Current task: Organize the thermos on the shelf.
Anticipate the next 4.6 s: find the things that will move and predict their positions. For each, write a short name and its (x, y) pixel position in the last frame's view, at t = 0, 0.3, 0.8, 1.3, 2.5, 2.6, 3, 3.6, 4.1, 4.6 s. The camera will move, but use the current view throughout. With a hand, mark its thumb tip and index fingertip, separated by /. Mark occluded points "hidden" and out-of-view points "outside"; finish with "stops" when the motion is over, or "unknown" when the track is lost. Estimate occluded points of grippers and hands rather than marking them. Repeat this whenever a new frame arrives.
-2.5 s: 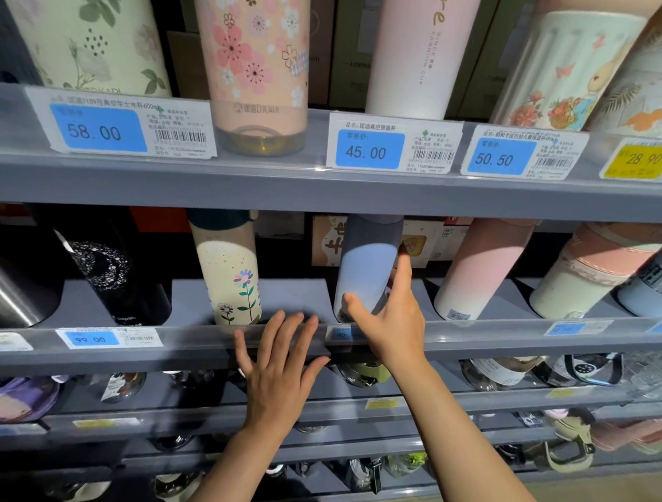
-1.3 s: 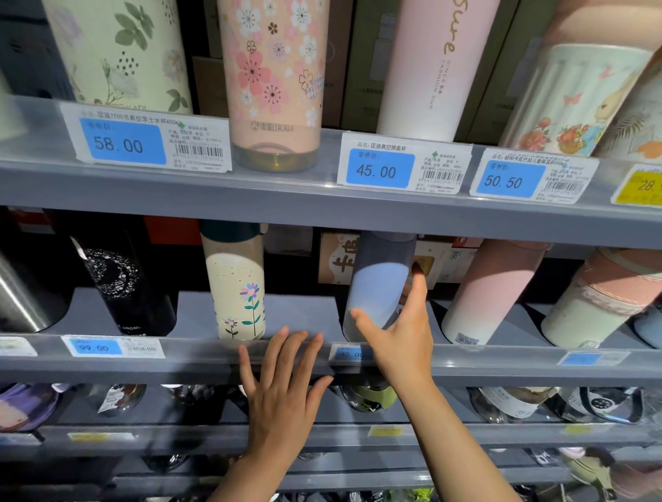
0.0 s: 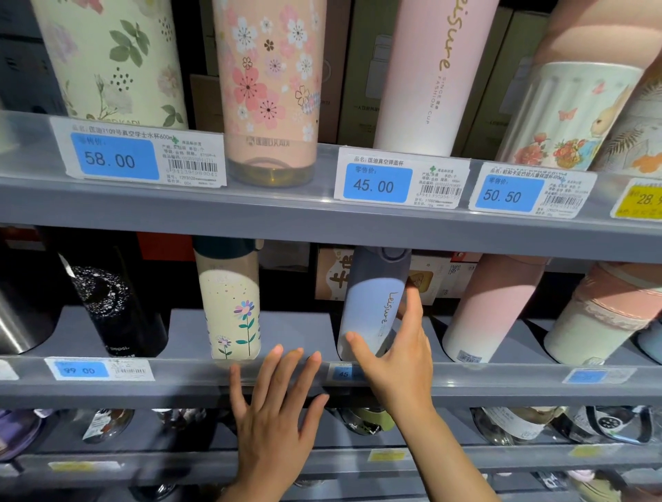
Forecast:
pink gradient Leisure thermos: (491, 308) (491, 308) (491, 308) (491, 308) (484, 309) (486, 308) (482, 307) (476, 304) (470, 303) (476, 300)
left hand: (320, 386)/(310, 350) (320, 386)/(310, 349) (322, 387)/(311, 349) (321, 393)/(314, 351) (443, 379)/(443, 340) (443, 378)/(443, 341) (440, 378)/(444, 339) (436, 375)/(436, 341) stops
right hand: (343, 334)/(403, 282) (338, 327)/(396, 293) (333, 330)/(395, 290) (340, 329)/(383, 298) (470, 329)/(512, 291) (467, 325)/(509, 293) (468, 332)/(507, 291) (466, 328)/(509, 290) (461, 333)/(504, 289) (460, 338)/(518, 287)

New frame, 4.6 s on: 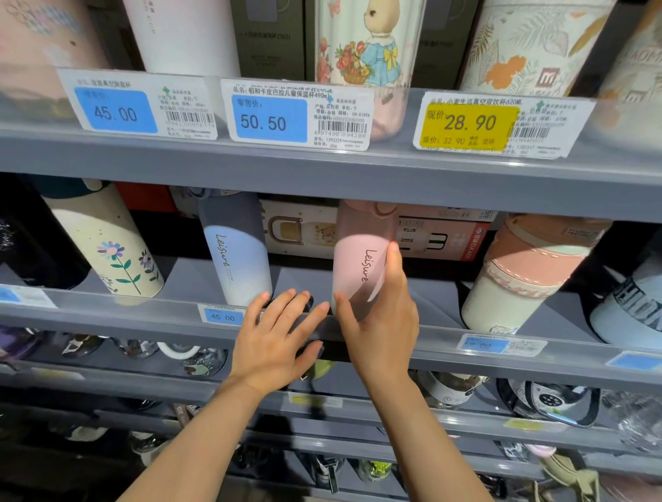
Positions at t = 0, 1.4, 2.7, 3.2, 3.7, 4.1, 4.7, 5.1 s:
pink gradient Leisure thermos: (363, 255) (350, 260) stops
left hand: (317, 327)/(320, 295) (315, 331)/(315, 305) (464, 355)/(455, 314) (469, 358)/(457, 315) (461, 358)/(456, 315) stops
right hand: (338, 293)/(394, 241) (316, 283)/(384, 239) (544, 314)/(592, 271) (500, 305)/(559, 255) (490, 297)/(574, 252) (490, 294)/(564, 247) (491, 300)/(574, 253) (494, 294)/(569, 253)

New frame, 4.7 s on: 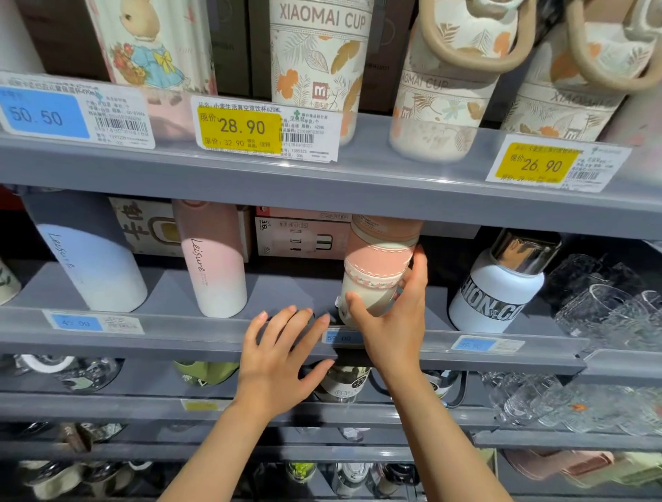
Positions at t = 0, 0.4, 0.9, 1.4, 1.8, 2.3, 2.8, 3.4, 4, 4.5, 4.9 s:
left hand: (328, 347)/(322, 310) (329, 347)/(321, 311) (330, 349)/(323, 310) (328, 349)/(321, 310) (328, 349)/(322, 310) (327, 350)/(321, 310) (327, 350)/(320, 310) (330, 353)/(319, 311) (432, 353)/(436, 317) stops
right hand: (345, 294)/(413, 250) (346, 288)/(409, 250) (343, 289)/(406, 250) (343, 290)/(416, 250) (350, 295)/(416, 250) (346, 295)/(413, 251) (340, 294)/(404, 254) (359, 306)/(420, 251) (522, 334)/(558, 308) (497, 296)/(543, 242) (480, 293)/(542, 258)

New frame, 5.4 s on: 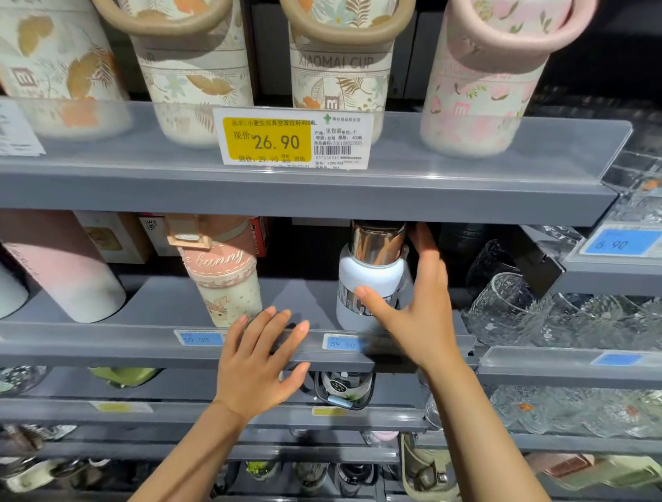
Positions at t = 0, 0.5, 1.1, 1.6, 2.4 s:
right hand: (358, 288)/(412, 224) (339, 279)/(401, 255) (345, 288)/(400, 232) (361, 290)/(405, 218) (345, 279)/(392, 238)

